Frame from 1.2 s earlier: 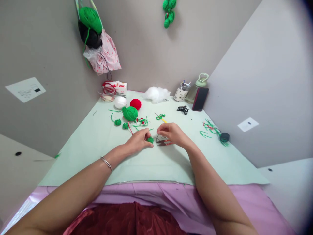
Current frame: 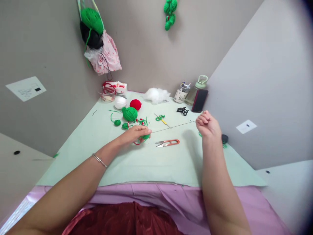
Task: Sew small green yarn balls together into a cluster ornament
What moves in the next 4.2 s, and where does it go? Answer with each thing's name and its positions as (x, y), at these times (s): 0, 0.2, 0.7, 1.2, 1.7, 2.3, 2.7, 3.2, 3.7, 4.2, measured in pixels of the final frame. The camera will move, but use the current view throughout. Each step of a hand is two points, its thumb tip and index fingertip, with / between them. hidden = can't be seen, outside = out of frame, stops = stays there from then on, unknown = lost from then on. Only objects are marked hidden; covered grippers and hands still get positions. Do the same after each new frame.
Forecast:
small green yarn ball: (146, 136) (147, 136) (147, 130) (152, 129) (163, 125) (162, 127) (156, 133) (151, 130) (145, 120) (146, 123)
sewing needle with dark thread: (195, 121) (198, 120) (152, 131) (159, 125) (162, 120) (162, 120) (159, 122) (155, 125) (159, 121) (158, 125)
left hand: (153, 131)/(149, 138) (153, 130)/(153, 136) (151, 123)/(149, 130) (153, 133)/(152, 134) (151, 131)/(150, 134) (145, 121)/(144, 115) (156, 138)/(155, 131) (151, 134)/(153, 126) (147, 124)/(145, 116) (148, 126)/(144, 121)
right hand: (209, 104)/(210, 117) (211, 104)/(211, 117) (151, 128)/(149, 133) (162, 123)/(160, 128) (167, 118)/(169, 122) (167, 119)/(169, 123) (160, 122)/(161, 127) (158, 122)/(156, 130) (161, 122)/(155, 121) (159, 123)/(159, 127)

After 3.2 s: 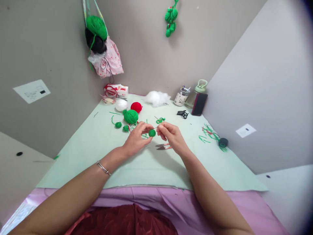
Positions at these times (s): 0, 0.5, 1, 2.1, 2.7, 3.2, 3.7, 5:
small green yarn ball: (152, 133) (146, 123) (147, 125) (151, 127) (150, 127) (150, 131) (154, 136) (154, 134)
sewing needle with dark thread: (156, 128) (160, 124) (159, 128) (153, 131) (152, 130) (153, 132) (168, 128) (199, 107)
left hand: (152, 137)/(154, 129) (148, 127)/(146, 119) (150, 129)/(145, 124) (152, 130)/(149, 125) (152, 130)/(148, 125) (152, 134)/(153, 129) (154, 140)/(156, 132) (155, 135)/(155, 131)
right hand: (159, 125)/(158, 133) (162, 125)/(156, 124) (160, 127)/(160, 130) (154, 132)/(154, 136) (153, 132)/(153, 132) (155, 132)/(155, 134) (171, 119)/(172, 124) (196, 111)/(196, 113)

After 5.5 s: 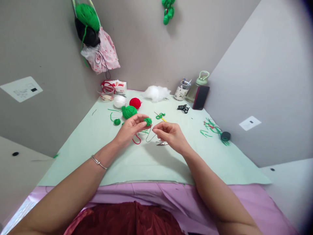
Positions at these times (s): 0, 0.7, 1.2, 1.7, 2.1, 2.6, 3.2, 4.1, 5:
small green yarn ball: (148, 122) (148, 122) (148, 123) (148, 122) (148, 123) (151, 128) (147, 123) stops
sewing needle with dark thread: (152, 127) (151, 127) (152, 126) (152, 126) (154, 127) (154, 130) (178, 114) (159, 124) (151, 127)
left hand: (148, 122)/(148, 118) (148, 123)/(147, 119) (149, 124)/(147, 120) (147, 122)/(147, 119) (148, 123)/(148, 119) (153, 128)/(152, 125) (148, 122)/(151, 118) stops
right hand: (153, 130)/(154, 133) (153, 129)/(153, 131) (154, 128)/(152, 130) (155, 129)/(150, 129) (155, 126)/(156, 127) (154, 130)/(156, 131) (181, 110)/(180, 111) (161, 125)/(158, 127) (155, 130)/(152, 132)

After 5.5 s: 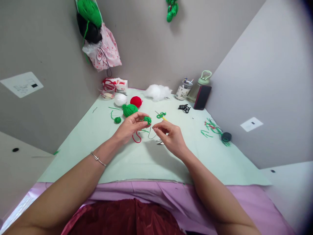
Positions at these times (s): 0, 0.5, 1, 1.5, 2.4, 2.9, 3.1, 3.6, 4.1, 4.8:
small green yarn ball: (147, 121) (148, 122) (149, 123) (148, 122) (154, 132) (152, 132) (151, 127) (151, 126) (150, 127) (152, 128)
sewing needle with dark thread: (152, 126) (152, 126) (152, 126) (153, 126) (174, 120) (202, 108) (184, 111) (157, 126) stops
left hand: (148, 122)/(148, 116) (149, 123)/(147, 118) (151, 124)/(148, 120) (151, 124)/(149, 119) (157, 133)/(158, 131) (155, 133)/(157, 130) (151, 126)/(156, 122) (151, 125)/(154, 122) (152, 128)/(153, 123) (153, 132)/(152, 125)
right hand: (155, 129)/(153, 131) (155, 128)/(152, 130) (155, 127)/(153, 129) (152, 128)/(155, 125) (176, 113)/(177, 116) (208, 103)/(211, 103) (186, 110)/(184, 108) (161, 127)/(157, 128) (161, 128)/(157, 131) (156, 128)/(157, 130)

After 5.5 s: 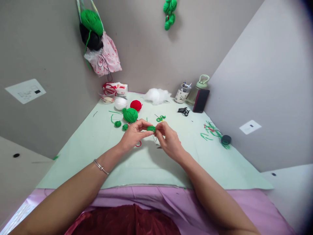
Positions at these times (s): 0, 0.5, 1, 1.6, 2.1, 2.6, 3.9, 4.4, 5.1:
small green yarn ball: (152, 130) (149, 131) (146, 130) (146, 124) (147, 124) (147, 122) (149, 127) (151, 131) (152, 135)
sewing needle with dark thread: (155, 133) (153, 132) (167, 136) (159, 135) (157, 166) (152, 130) (151, 131) (154, 132) (187, 118)
left hand: (154, 133)/(152, 127) (156, 134)/(150, 130) (149, 133)/(147, 126) (151, 125)/(150, 121) (150, 129)/(146, 121) (148, 126)/(144, 119) (152, 130)/(148, 126) (153, 135)/(155, 131) (153, 138)/(158, 134)
right hand: (157, 131)/(157, 132) (155, 132)/(153, 134) (169, 135)/(170, 141) (162, 137)/(157, 134) (161, 172)/(156, 175) (154, 132)/(153, 134) (152, 131)/(155, 131) (155, 129)/(156, 132) (187, 112)/(193, 118)

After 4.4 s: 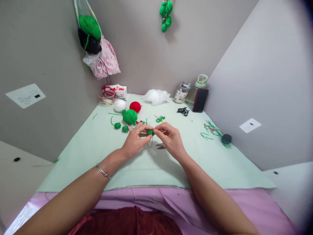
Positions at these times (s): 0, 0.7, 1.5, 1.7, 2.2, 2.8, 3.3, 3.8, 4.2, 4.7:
small green yarn ball: (150, 132) (151, 136) (154, 140) (153, 137) (148, 127) (148, 126) (148, 127) (148, 127) (149, 129) (151, 133)
sewing needle with dark thread: (153, 133) (185, 117) (186, 114) (182, 114) (156, 131) (155, 131) (154, 132) (152, 131) (152, 133) (154, 134)
left hand: (152, 136)/(154, 131) (152, 139)/(157, 135) (158, 143)/(159, 139) (156, 138)/(159, 133) (151, 127)/(151, 124) (149, 127)/(150, 123) (150, 128)/(150, 123) (149, 128)/(149, 124) (152, 131)/(150, 126) (155, 137)/(154, 133)
right hand: (154, 130)/(155, 132) (186, 112)/(191, 117) (188, 110)/(188, 112) (186, 113)/(183, 111) (158, 131)/(157, 135) (157, 133)/(157, 137) (157, 134)/(157, 138) (153, 133)/(154, 136) (152, 132)/(155, 134) (155, 132)/(155, 135)

